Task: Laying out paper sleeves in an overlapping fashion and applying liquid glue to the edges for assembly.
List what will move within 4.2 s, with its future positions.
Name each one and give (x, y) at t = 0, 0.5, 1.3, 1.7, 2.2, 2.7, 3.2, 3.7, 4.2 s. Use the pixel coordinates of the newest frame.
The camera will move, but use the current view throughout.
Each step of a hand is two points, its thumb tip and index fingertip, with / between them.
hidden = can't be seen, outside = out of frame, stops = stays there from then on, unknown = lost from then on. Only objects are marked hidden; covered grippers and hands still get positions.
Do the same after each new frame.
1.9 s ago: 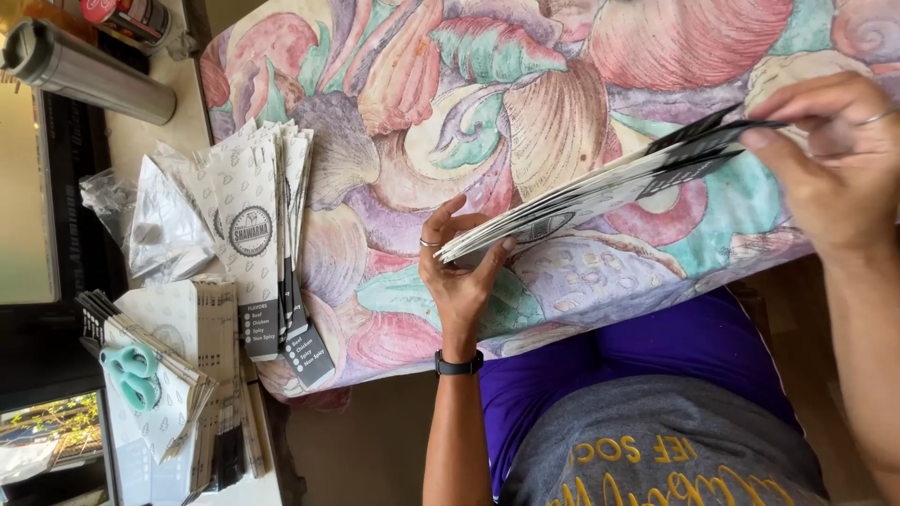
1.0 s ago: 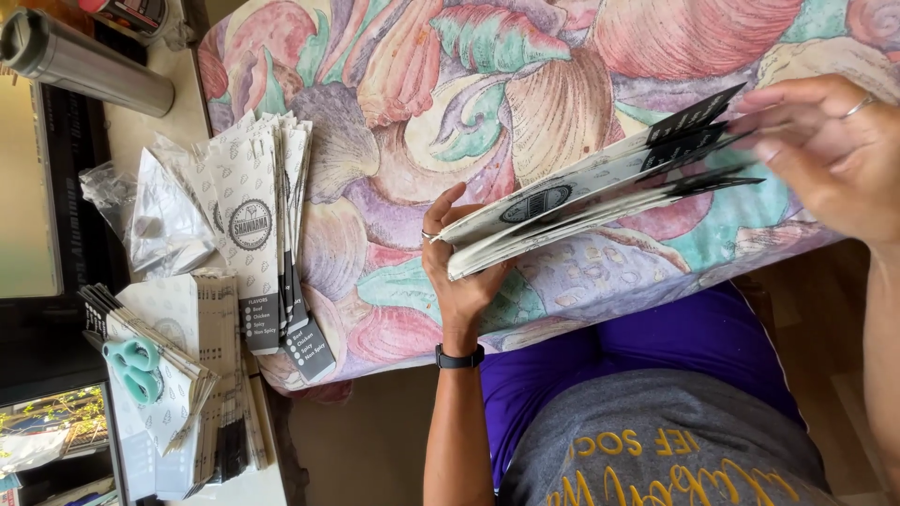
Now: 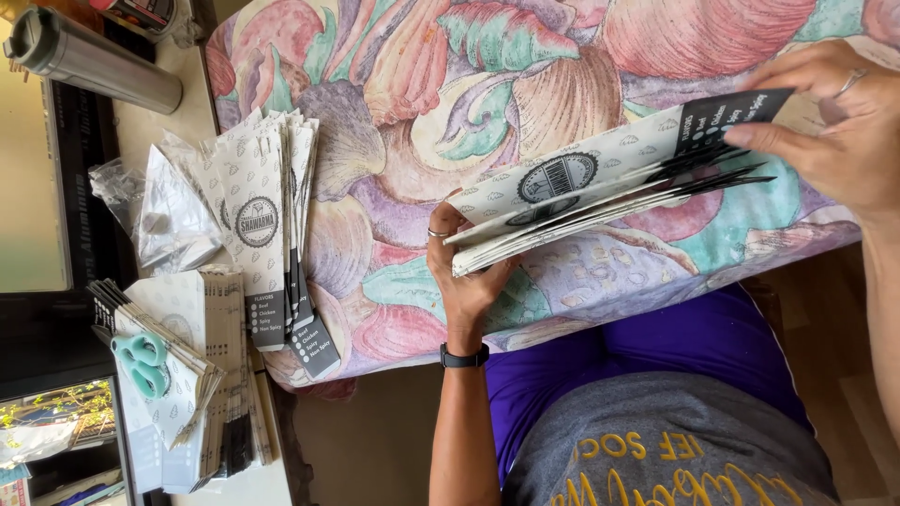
left hand: (512, 248)/(468, 216) (514, 244)/(467, 194) (515, 247)/(469, 201) (515, 244)/(465, 195) (506, 239)/(467, 194) (516, 241)/(472, 195) (516, 241)/(473, 198) (510, 235)/(472, 197) (507, 231)/(461, 200)
right hand: (721, 129)/(751, 92) (764, 141)/(779, 42) (722, 131)/(738, 86) (755, 102)/(761, 93) (748, 155)/(749, 136) (751, 166)/(746, 148) (736, 158)/(743, 141) (708, 174)/(712, 126) (732, 167)/(747, 155)

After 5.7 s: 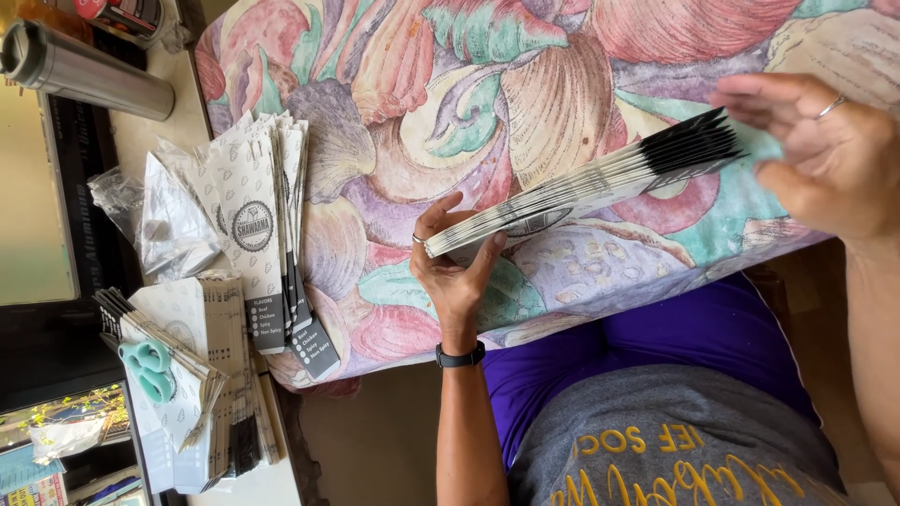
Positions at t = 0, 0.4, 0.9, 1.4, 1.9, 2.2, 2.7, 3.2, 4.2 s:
stack of folded paper sleeves: (582, 188) (589, 204) (591, 211) (677, 380) (648, 405) (668, 490) (649, 320) (660, 368) (628, 215)
left hand: (500, 232)/(458, 201) (493, 246)/(454, 206) (496, 248)/(465, 217) outside/(650, 341) outside/(766, 500) (744, 499)/(735, 457) (678, 402)/(658, 393) (679, 369)/(677, 352) (477, 288)/(457, 252)
right hand: (749, 156)/(734, 85) (702, 177)/(702, 130) (718, 190)/(712, 163) (816, 409)/(785, 376) (801, 421)/(772, 366) outside/(824, 461) (779, 344)/(737, 269) (708, 354)/(703, 337) unknown

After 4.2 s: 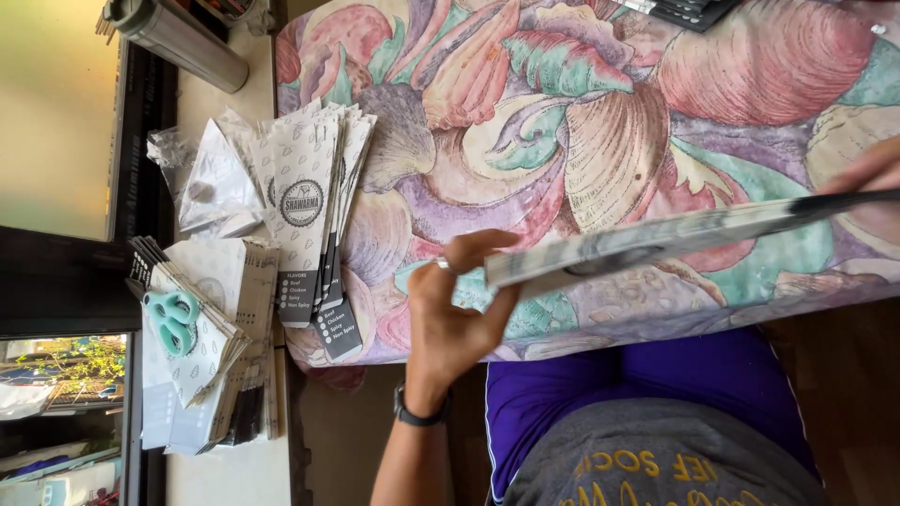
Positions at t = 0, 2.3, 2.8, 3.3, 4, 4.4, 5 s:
stack of folded paper sleeves: (682, 235) outside hidden hidden hidden hidden hidden
shawarma paper sleeve: hidden hidden (296, 185) (477, 186) (619, 166) (613, 181) (617, 181)
shawarma paper sleeve: hidden hidden hidden (427, 189) (505, 191) stops
shawarma paper sleeve: hidden hidden hidden (395, 206) (460, 200) stops
shawarma paper sleeve: hidden hidden hidden (336, 235) (375, 260) stops
left hand: (529, 283)/(522, 244) outside (304, 227)/(288, 194) (492, 203)/(450, 178) (623, 284)/(626, 266) (649, 301)/(643, 286) (625, 290)/(646, 271)

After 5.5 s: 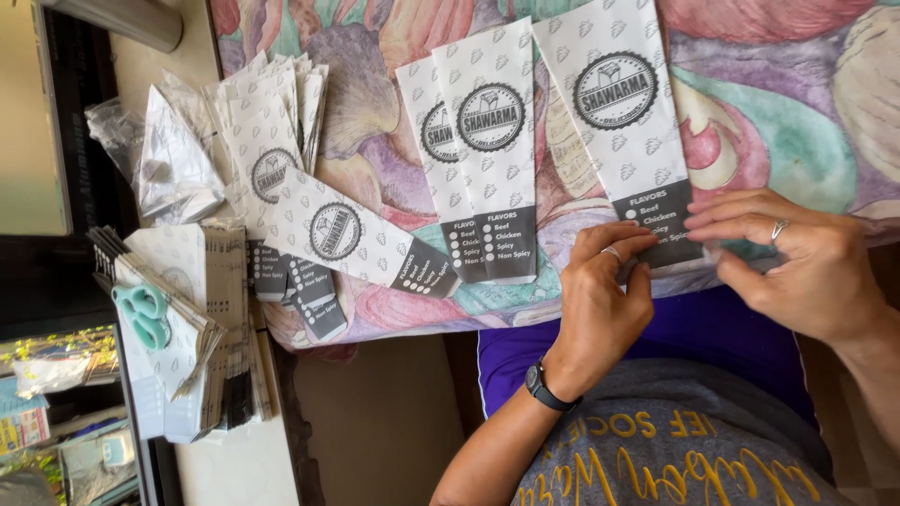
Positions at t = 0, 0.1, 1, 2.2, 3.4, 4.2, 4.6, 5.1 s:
shawarma paper sleeve: (624, 132) (625, 130) outside outside outside outside hidden hidden
shawarma paper sleeve: (495, 152) (495, 152) (636, 106) (647, 115) (806, 76) (803, 79) (804, 78) (787, 81)
left hand: (634, 265)/(656, 240) (639, 264)/(656, 237) (677, 201)/(677, 168) (670, 244)/(680, 229) (823, 225)/(865, 158) (829, 229)/(859, 161) (822, 216)/(847, 158) (699, 230)/(712, 165)
right hand: (703, 245)/(688, 240) (719, 235)/(685, 233) unknown

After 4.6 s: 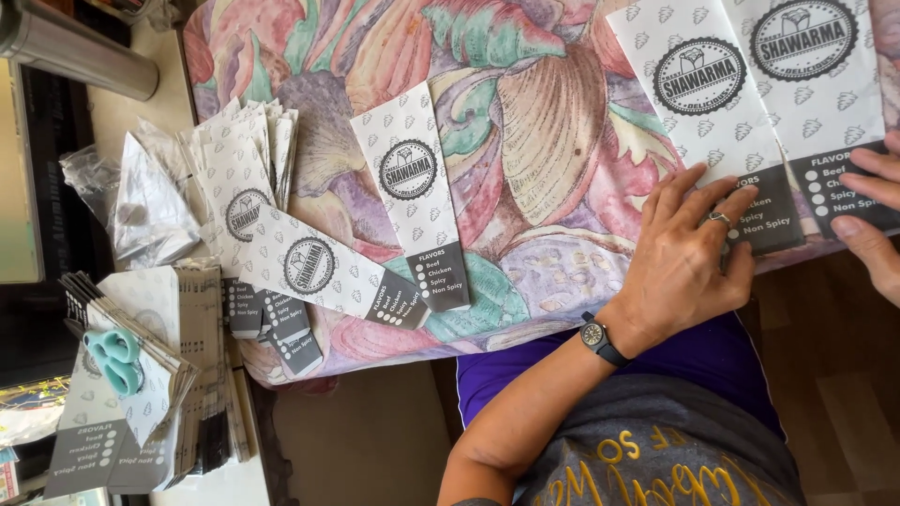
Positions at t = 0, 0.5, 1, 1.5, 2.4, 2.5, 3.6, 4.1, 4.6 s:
shawarma paper sleeve: (415, 198) (415, 198) (530, 162) (550, 156) (561, 164) (560, 163) (608, 147) (628, 141) (627, 143)
shawarma paper sleeve: (329, 274) (329, 274) (413, 228) (419, 209) (402, 217) (402, 217) (402, 217) (402, 217) (468, 182)
left hand: (740, 241)/(751, 189) (635, 257)/(635, 200) (568, 264)/(570, 212) (497, 272)/(473, 236) (604, 293)/(597, 277) (600, 288)/(595, 277) (632, 270)/(655, 244) (659, 266)/(676, 231) (509, 282)/(526, 240)

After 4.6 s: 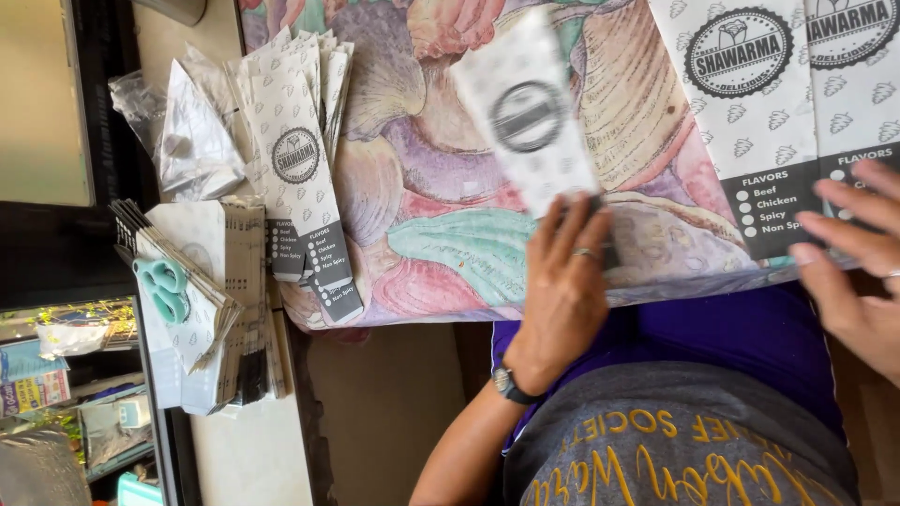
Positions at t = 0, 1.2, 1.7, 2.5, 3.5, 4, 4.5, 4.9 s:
shawarma paper sleeve: (748, 105) (748, 105) (751, 102) (756, 102) (752, 104) (705, 115) stops
shawarma paper sleeve: (539, 141) (595, 138) (611, 136) (657, 126) (658, 128) (649, 131) stops
shawarma paper sleeve: hidden hidden hidden hidden (301, 183) (301, 183) (475, 150) (543, 148)
shawarma paper sleeve: hidden hidden hidden hidden hidden hidden (433, 176) (484, 154)
left hand: (573, 256)/(602, 211) (615, 264)/(618, 257) (620, 266)/(640, 232) (669, 263)/(705, 227) (692, 261)/(714, 229) (345, 260)/(357, 209) (504, 233)/(477, 188) (515, 256)/(501, 196)

